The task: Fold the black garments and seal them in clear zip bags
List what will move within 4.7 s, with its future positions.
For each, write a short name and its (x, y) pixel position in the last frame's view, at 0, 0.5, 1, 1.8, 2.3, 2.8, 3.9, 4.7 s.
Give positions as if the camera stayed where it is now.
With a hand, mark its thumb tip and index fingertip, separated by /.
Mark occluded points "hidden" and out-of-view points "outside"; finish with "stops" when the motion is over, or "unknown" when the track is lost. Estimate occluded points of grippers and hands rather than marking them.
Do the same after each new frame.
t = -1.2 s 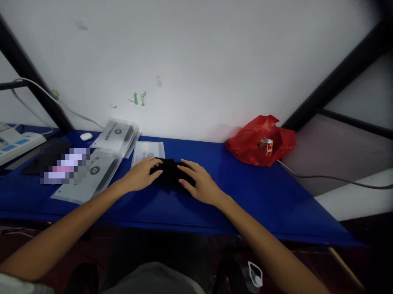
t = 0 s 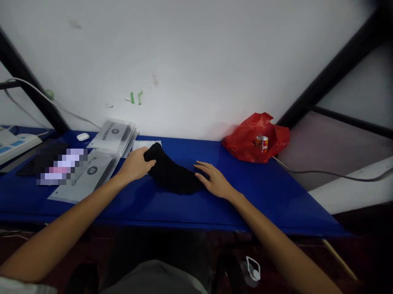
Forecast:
black fabric garment: (174, 176) (180, 174) (175, 177) (190, 167) (187, 168) (185, 171) (188, 174) (183, 173)
frosted zip bag with logo: (145, 147) (145, 147) (145, 147) (144, 154) (157, 154) stops
left hand: (155, 160)/(152, 159) (188, 186)/(186, 178) (160, 174)/(163, 168) (158, 170)/(157, 169) (158, 167)/(157, 168) (154, 164)/(157, 162) (146, 156)/(148, 160) (149, 157)/(150, 160)
right hand: (195, 174)/(192, 166) (198, 177)/(194, 169) (182, 181)/(175, 167) (183, 174)/(182, 162) (186, 169)/(184, 161) (181, 176)/(184, 164) (190, 184)/(192, 174) (188, 187)/(181, 172)

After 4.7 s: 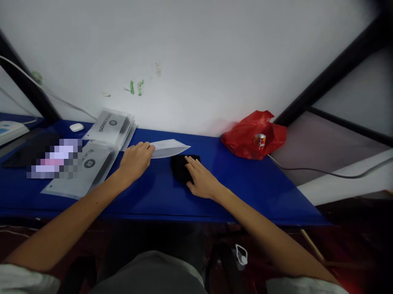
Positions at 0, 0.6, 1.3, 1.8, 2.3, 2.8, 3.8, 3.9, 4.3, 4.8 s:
black fabric garment: (184, 168) (184, 166) (174, 169) (176, 165) (170, 166) (168, 168) (166, 166) (166, 166) (165, 165) hidden
frosted zip bag with logo: (161, 149) (160, 149) (166, 149) (161, 146) (156, 149) (154, 149) (167, 155) (167, 155) (165, 155) (164, 157)
left hand: (151, 151)/(151, 154) (150, 153)/(153, 153) (154, 154)/(155, 157) (160, 157)/(160, 160) (157, 157)/(158, 161) (156, 158)/(158, 160) (149, 171)/(161, 169) (148, 170)/(159, 167) (149, 169)/(156, 168) (145, 172)/(154, 166)
right hand: (189, 181)/(182, 167) (192, 173)/(179, 161) (181, 174)/(170, 165) (186, 169)/(174, 154) (176, 169)/(164, 161) (168, 170)/(157, 165) unknown

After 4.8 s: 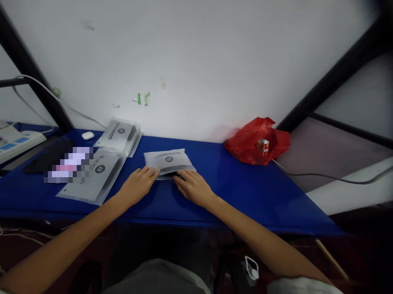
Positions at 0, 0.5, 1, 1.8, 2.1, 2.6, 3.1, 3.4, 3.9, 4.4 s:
frosted zip bag with logo: (169, 163) (167, 161) (166, 166) (165, 165) (167, 165) (164, 164) (169, 171) (171, 163) (171, 171) (172, 175)
left hand: (150, 178)/(159, 171) (149, 179)/(154, 178) (153, 162)/(160, 165) (160, 165)/(164, 168) (164, 167)/(169, 170) (144, 158)/(146, 161) (161, 169)/(165, 172) (151, 161)/(157, 165) (153, 178)/(153, 168) (151, 173)/(152, 167)
right hand: (176, 183)/(173, 179) (169, 186)/(170, 173) (170, 168)/(168, 167) (169, 168)/(166, 165) (170, 171)/(167, 172) (185, 167)/(183, 169) (180, 170)/(177, 172) (190, 165)/(187, 167) (193, 173)/(193, 167) (195, 167)/(198, 167)

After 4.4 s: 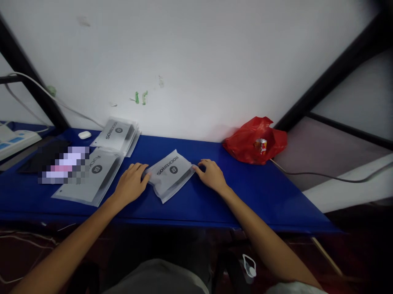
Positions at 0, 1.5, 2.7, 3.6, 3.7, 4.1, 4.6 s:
frosted zip bag with logo: (170, 175) (84, 165) (86, 168) (86, 168) (86, 168) (87, 167) (92, 167)
left hand: (150, 173)/(150, 167) (52, 177)/(54, 178) (166, 171)/(165, 160) (161, 172)/(161, 159) (150, 170)/(151, 158) (83, 170)/(85, 162) (64, 175)/(68, 173)
right hand: (194, 166)/(197, 167) (121, 147)/(121, 150) (187, 169)/(187, 160) (179, 166)/(178, 160) (168, 163)/(166, 158) (124, 159)/(124, 156) (120, 155)/(121, 158)

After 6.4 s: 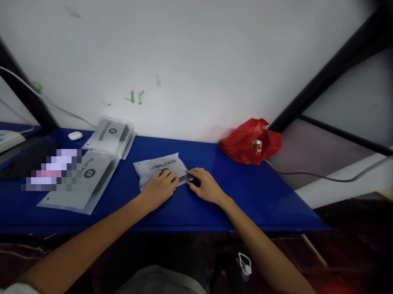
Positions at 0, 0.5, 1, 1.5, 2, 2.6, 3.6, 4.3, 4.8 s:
frosted zip bag with logo: (161, 172) (160, 168) (162, 161) (157, 163) (167, 164) (165, 171) (165, 178) (171, 179) (176, 188)
left hand: (173, 187)/(177, 182) (173, 183)/(174, 180) (171, 172)/(173, 173) (182, 172)/(182, 171) (155, 165)/(155, 167) (153, 191)/(151, 193) (162, 170)/(163, 164) (165, 170)/(162, 175) (148, 167)/(150, 171)
right hand: (188, 182)/(183, 173) (187, 182)/(183, 183) (188, 172)/(183, 171) (188, 170)/(183, 172) (196, 169)/(191, 171) (195, 159)/(193, 159) (181, 180)/(181, 172) (175, 171)/(173, 164) (177, 176)/(174, 162)

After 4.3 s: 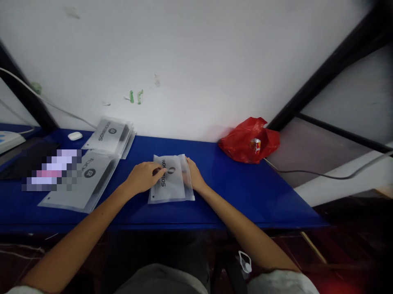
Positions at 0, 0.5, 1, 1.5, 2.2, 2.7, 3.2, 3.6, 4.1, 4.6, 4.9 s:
black fabric garment: hidden hidden (188, 169) (188, 170) (185, 169) (185, 169) (178, 167) (180, 171) (175, 181) stops
frosted zip bag with logo: (171, 178) (176, 186) (160, 177) (131, 163) (128, 163) stops
left hand: (165, 169)/(162, 174) (148, 166)/(150, 170) (133, 154)/(136, 158) (155, 163)/(148, 156) (167, 169)/(163, 160) (171, 164)/(173, 154) (191, 181)/(185, 175) (189, 180)/(189, 181) (169, 171)/(162, 167) (158, 169)/(161, 170) (138, 162)/(134, 154)
right hand: (175, 170)/(173, 163) (177, 175)/(174, 161) (194, 169)/(192, 167) (196, 169)/(195, 166) (204, 169)/(205, 161) (204, 169)/(205, 162) (204, 170)/(205, 162) (204, 170)/(205, 162) (206, 168)/(204, 164) (190, 189)/(190, 186) (211, 178)/(206, 174)

